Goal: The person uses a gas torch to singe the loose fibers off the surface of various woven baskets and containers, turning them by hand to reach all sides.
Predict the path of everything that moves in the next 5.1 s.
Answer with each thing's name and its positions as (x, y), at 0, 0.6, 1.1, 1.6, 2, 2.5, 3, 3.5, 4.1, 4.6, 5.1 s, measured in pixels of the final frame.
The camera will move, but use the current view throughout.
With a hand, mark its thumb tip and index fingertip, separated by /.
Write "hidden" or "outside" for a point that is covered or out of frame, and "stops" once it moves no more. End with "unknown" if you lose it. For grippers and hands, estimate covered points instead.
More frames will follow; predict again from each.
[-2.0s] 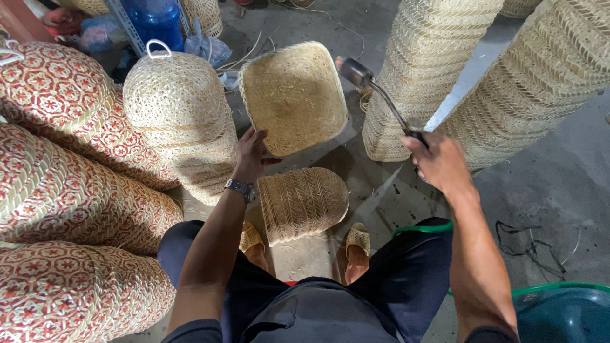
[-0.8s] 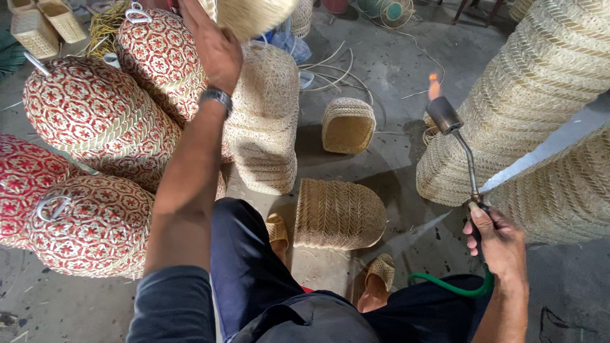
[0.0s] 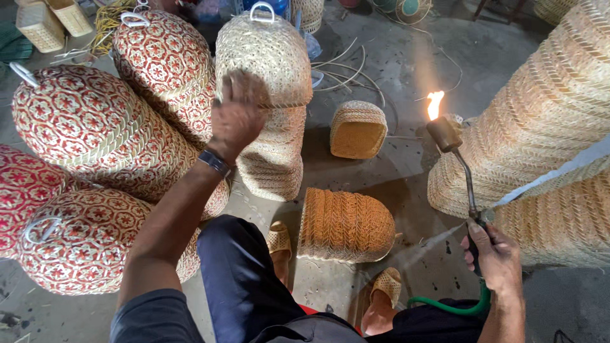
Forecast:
gas torch with green hose: (466, 171) (459, 163) (458, 162) (465, 159) (464, 168) (450, 175) (428, 183) (393, 208) (397, 207) (381, 202) (377, 200)
woven dome basket cover with white loop: (263, 59) (273, 57) (275, 70) (276, 98) stops
woven dome basket cover with white loop: hidden hidden hidden hidden hidden (320, 228) (329, 233) (344, 242) (343, 243) (339, 244) (341, 249)
short stack of nested woven basket covers: (346, 226) (346, 226) (346, 226) (346, 226) (346, 226) (352, 228) (362, 227) (371, 224) (376, 222) (375, 227) (383, 228)
left hand: (263, 113)/(249, 73) (283, 10)/(267, 5) (271, 38)/(260, 24) (293, 136)/(286, 128) (315, 226)/(312, 231) (333, 245)/(323, 246) (356, 240)/(348, 244) (363, 230)/(369, 243) (362, 228)/(370, 240) (353, 231)/(357, 241) (357, 229)/(362, 238)
right hand: (473, 224)/(467, 240) (464, 208)/(456, 215) (461, 208)/(455, 219) (464, 199)/(457, 211) (463, 207)/(456, 219) (450, 211)/(445, 224) (419, 220)/(424, 230) (373, 237)/(391, 245) (374, 235)/(392, 243) (365, 233)/(384, 241) (359, 232)/(385, 233)

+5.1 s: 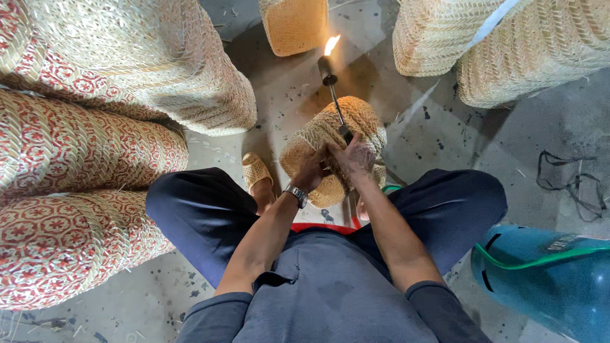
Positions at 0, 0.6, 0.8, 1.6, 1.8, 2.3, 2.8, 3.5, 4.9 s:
gas torch with green hose: (336, 103) (333, 92) (363, 76) (377, 86) (396, 72) (401, 51) (414, 56) (433, 41) (416, 84)
woven dome basket cover with white loop: (312, 170) (314, 166) (318, 149) (260, 92) (250, 80) (242, 71) (234, 72) (202, 68) outside
short stack of nested woven basket covers: (338, 138) (342, 142) (298, 153) stops
left hand: (322, 144)/(330, 151) (331, 136)/(340, 146) (330, 135)/(326, 151) (203, 65)/(209, 75) (174, 47)/(189, 75) (150, 30)/(163, 67) (126, 22)/(152, 57) (77, 26)/(107, 1) (99, 43)/outside
right hand: (326, 146)/(356, 136) (335, 134)/(364, 127) (361, 117)/(384, 116) (433, 138)/(447, 137) (447, 135)/(474, 131) (466, 121)/(516, 125) (485, 130)/(539, 130) (507, 118)/(560, 138) (473, 144)/(498, 141)

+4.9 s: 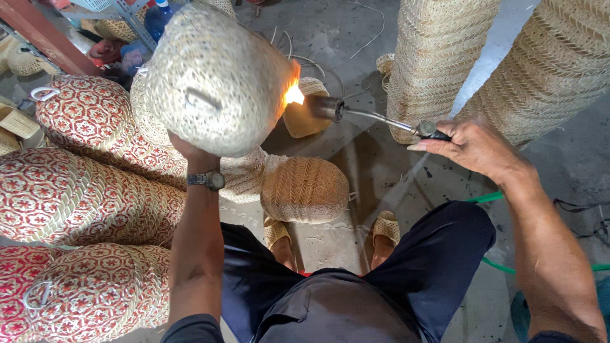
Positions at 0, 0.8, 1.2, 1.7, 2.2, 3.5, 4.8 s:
gas torch with green hose: (374, 116) (368, 120) (369, 95) (370, 88) (370, 104) (363, 98) (359, 118)
woven dome basket cover with white loop: (221, 81) (229, 69) (225, 70) (227, 78) (227, 84) (261, 102) (271, 96)
left hand: (169, 115)/(184, 87) (193, 114)/(203, 87) (174, 112)/(185, 84) (161, 105)/(176, 86) (158, 106)/(173, 88) (209, 103)/(223, 113) (237, 107)/(244, 96)
right hand: (422, 148)/(444, 147) (408, 148)/(437, 150) (415, 137)/(421, 127) (417, 129)/(439, 128) (416, 135)/(431, 136) (405, 125)/(433, 122) (401, 153)/(423, 147)

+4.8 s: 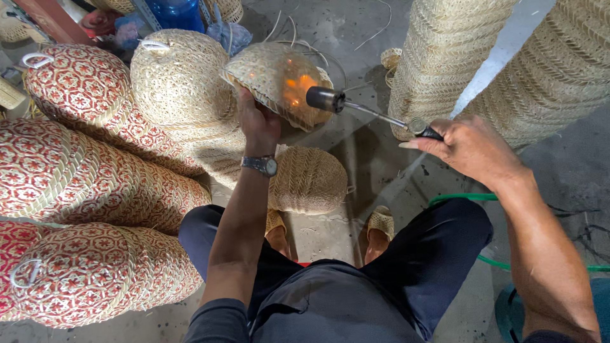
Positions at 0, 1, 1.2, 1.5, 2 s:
gas torch with green hose: (372, 112) (390, 123) (407, 115) (422, 92) (406, 96)
woven dome basket cover with white loop: (278, 84) (276, 65) (276, 67) (280, 78) (295, 84)
left hand: (243, 92)/(251, 81) (218, 76)/(231, 63) (215, 75)/(229, 61) (214, 66)/(230, 59) (278, 90)/(283, 84)
right hand: (412, 151)/(433, 146) (439, 154)/(458, 161) (445, 151)/(462, 161) (461, 135)/(480, 149) (451, 139)/(471, 147)

